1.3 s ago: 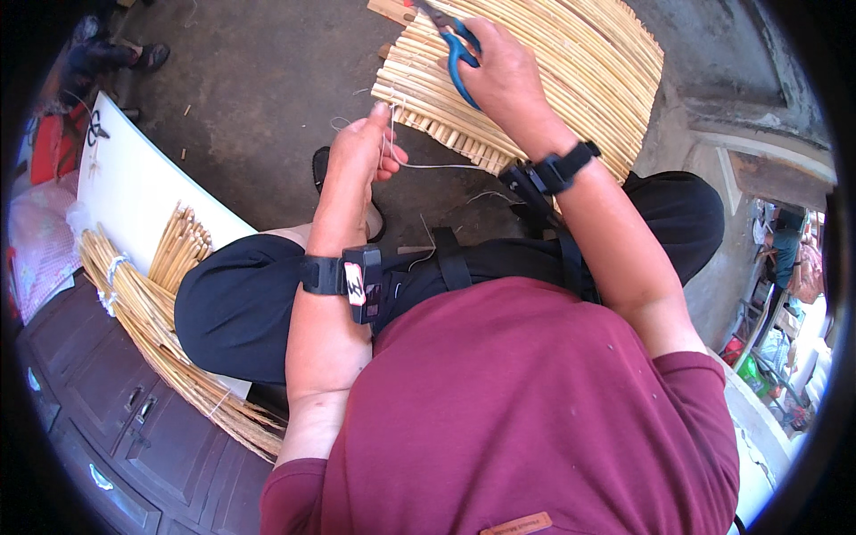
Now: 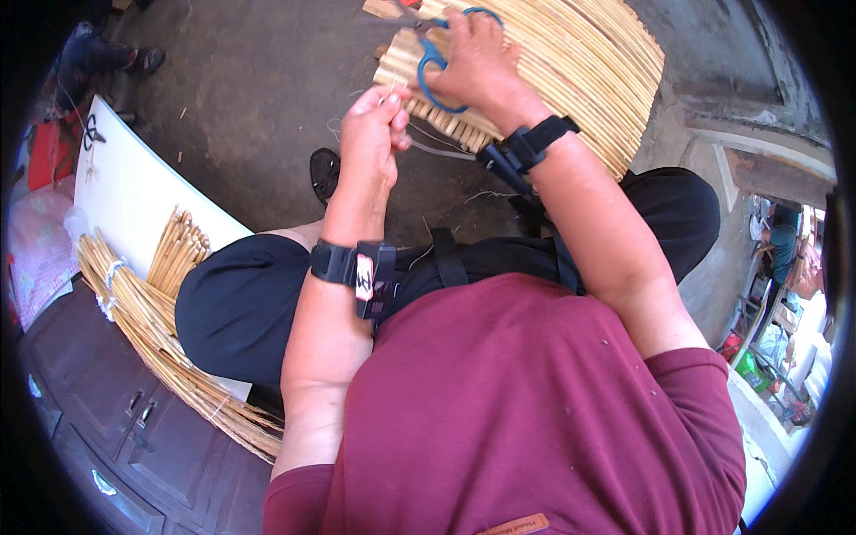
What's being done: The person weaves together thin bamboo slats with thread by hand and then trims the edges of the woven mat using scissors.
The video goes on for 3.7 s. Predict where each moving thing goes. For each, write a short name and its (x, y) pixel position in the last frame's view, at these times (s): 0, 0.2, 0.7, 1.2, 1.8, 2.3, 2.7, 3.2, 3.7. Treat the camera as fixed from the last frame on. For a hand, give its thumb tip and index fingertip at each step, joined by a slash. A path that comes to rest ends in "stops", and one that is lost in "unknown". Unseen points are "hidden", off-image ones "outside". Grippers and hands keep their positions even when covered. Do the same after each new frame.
blue-handled scissors: (431, 33) (431, 32) (431, 29) (433, 29) (463, 117) (463, 112) (461, 110) (447, 105) (431, 82)
thin white thread: (425, 147) (435, 133) (433, 136) (418, 140) stops
left hand: (397, 95)/(404, 95) (410, 85)/(419, 84) (408, 90)/(414, 91) (386, 101)/(394, 99) (379, 105)/(389, 97) (386, 108)/(393, 100) (385, 108)/(389, 99) (383, 102)/(391, 96) (372, 115)/(372, 103)
right hand: (430, 72)/(452, 16) (441, 71)/(459, 13) (441, 67)/(449, 17) (432, 66)/(457, 12) (455, 127)/(475, 149) (451, 117)/(468, 143) (453, 112)/(465, 140) (435, 107)/(450, 136) (426, 77)/(430, 111)

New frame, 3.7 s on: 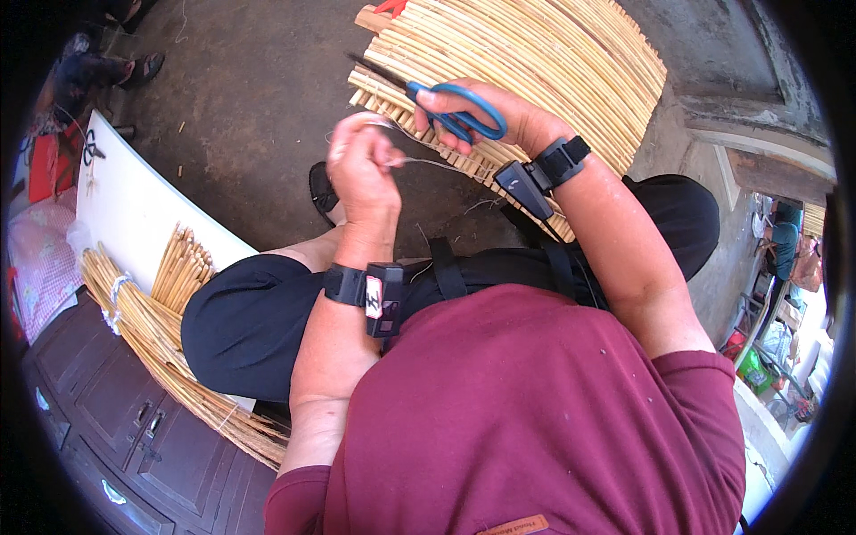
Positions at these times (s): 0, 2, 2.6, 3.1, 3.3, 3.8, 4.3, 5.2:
blue-handled scissors: (428, 98) (630, 229) (586, 143) (549, 84) (545, 79) (536, 86) (544, 81) (475, 40)
woven bamboo slat mat: (515, 80) (482, 44) (444, 11) (424, 28) (422, 30) (418, 36) (420, 35) (433, 11)
thin white thread: (417, 160) hidden (386, 116) (382, 123) (380, 124) (380, 124) (380, 124) hidden
left hand: (369, 131)/(369, 119) (479, 135)/(495, 119) (431, 125)/(432, 136) (451, 115)/(456, 128) (452, 118)/(459, 128) (452, 120)/(467, 122) (452, 119)/(467, 123) (480, 84)/(484, 92)
right hand: (423, 94)/(428, 127) (621, 217)/(628, 199) (611, 152)/(605, 128) (581, 87)/(565, 72) (576, 79)/(564, 68) (561, 83)/(553, 71) (545, 98)/(535, 78) (489, 64)/(496, 31)

